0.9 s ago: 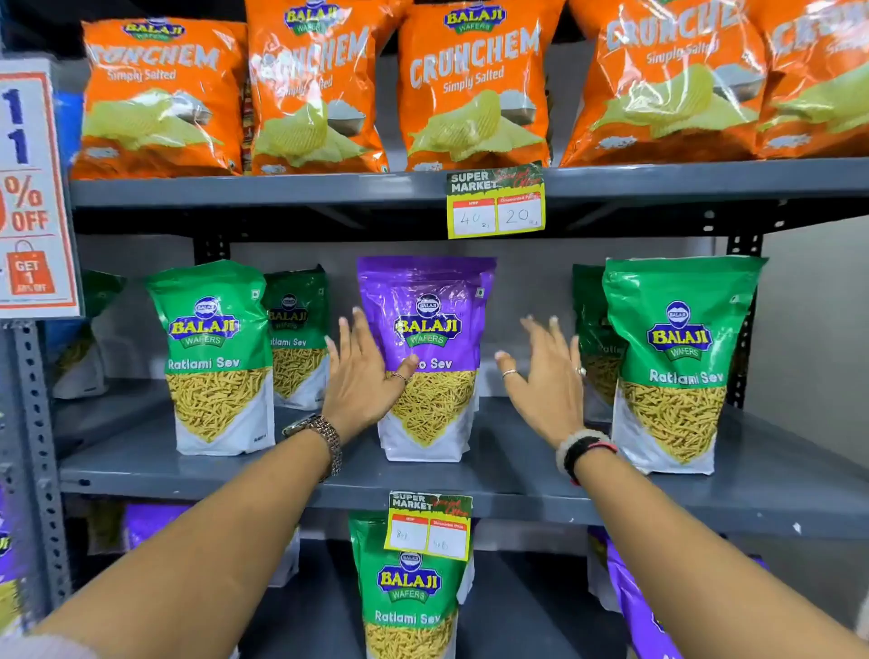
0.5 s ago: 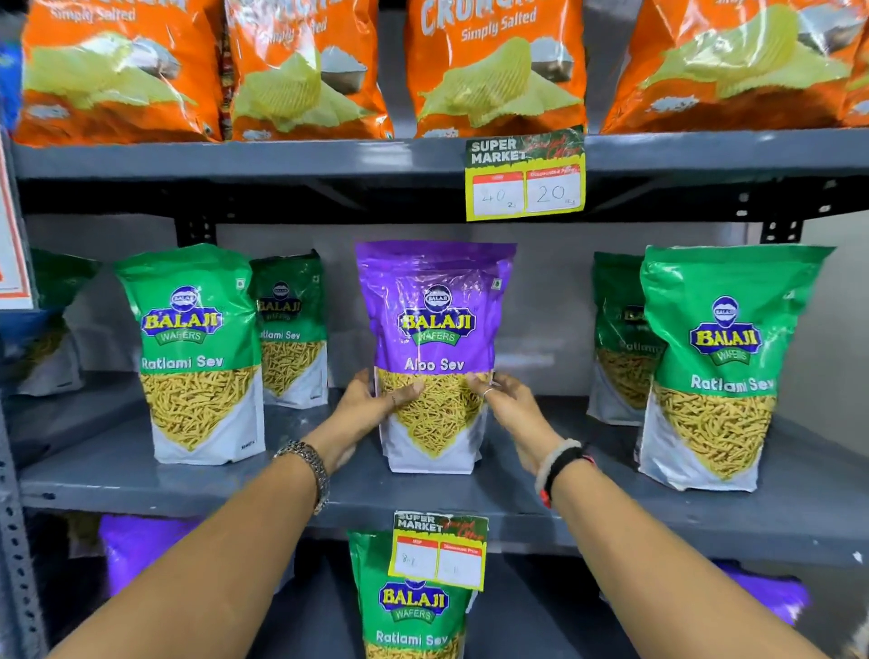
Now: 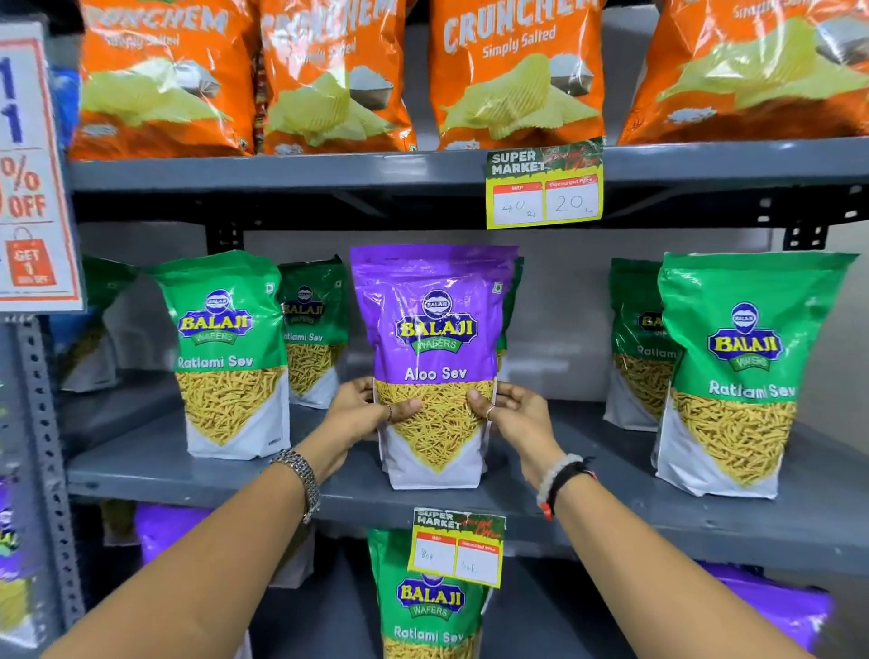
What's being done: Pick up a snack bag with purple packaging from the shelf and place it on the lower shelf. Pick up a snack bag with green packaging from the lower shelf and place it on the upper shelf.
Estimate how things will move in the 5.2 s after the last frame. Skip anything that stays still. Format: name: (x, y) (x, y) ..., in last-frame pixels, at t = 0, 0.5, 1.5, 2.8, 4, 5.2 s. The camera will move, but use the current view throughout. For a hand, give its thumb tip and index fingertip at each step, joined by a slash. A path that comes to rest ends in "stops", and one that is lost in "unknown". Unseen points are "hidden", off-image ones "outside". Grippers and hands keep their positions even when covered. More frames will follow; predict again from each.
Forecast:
purple Balaji Aloo Sev bag: (434, 367) (249, 423) (308, 615) stops
green Balaji Ratlami Sev bag: (428, 611) (428, 611) (428, 611) (425, 615) (646, 557) (458, 363)
left hand: (419, 405)/(398, 388) (213, 497)/(201, 461) outside/(271, 632) outside/(406, 635) outside/(564, 583) (434, 414)/(431, 389)
right hand: (467, 393)/(478, 388) (293, 465)/(314, 450) (336, 656)/(343, 630) outside/(469, 637) outside/(688, 630) (477, 426)/(496, 405)

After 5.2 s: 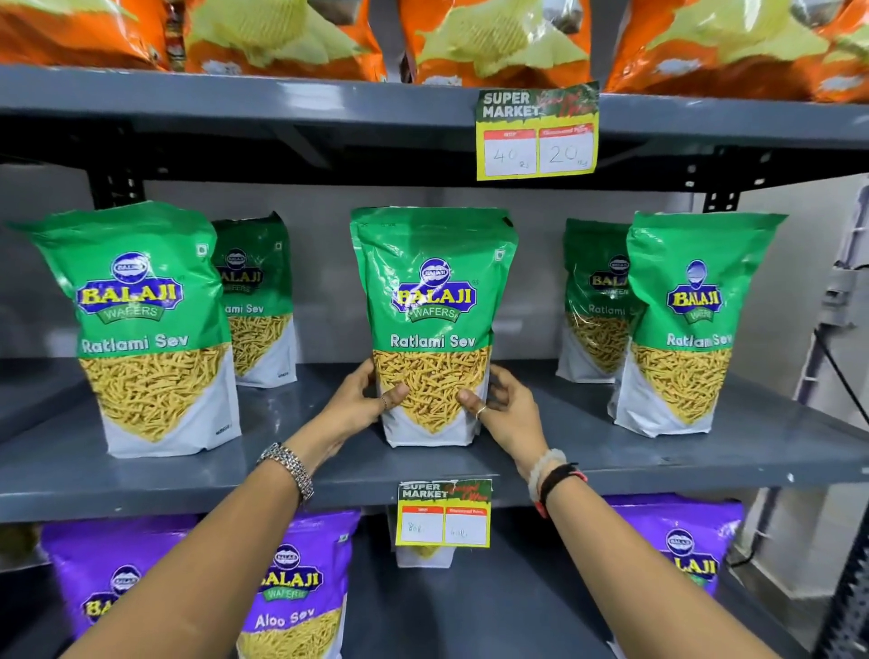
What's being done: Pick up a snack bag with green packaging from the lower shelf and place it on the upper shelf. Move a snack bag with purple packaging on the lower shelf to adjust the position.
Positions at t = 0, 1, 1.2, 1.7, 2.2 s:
purple Balaji Aloo Sev bag: (289, 599) (289, 599) (289, 599) (287, 599) (395, 592)
left hand: (415, 384)/(402, 358) (365, 568)/(361, 556) (318, 598)/(317, 589) (264, 630)/(252, 622) (379, 642)/(354, 619)
right hand: (456, 393)/(470, 369) (466, 585)/(469, 583) (422, 610)/(426, 599) (315, 646)/(322, 607) (427, 631)/(436, 600)

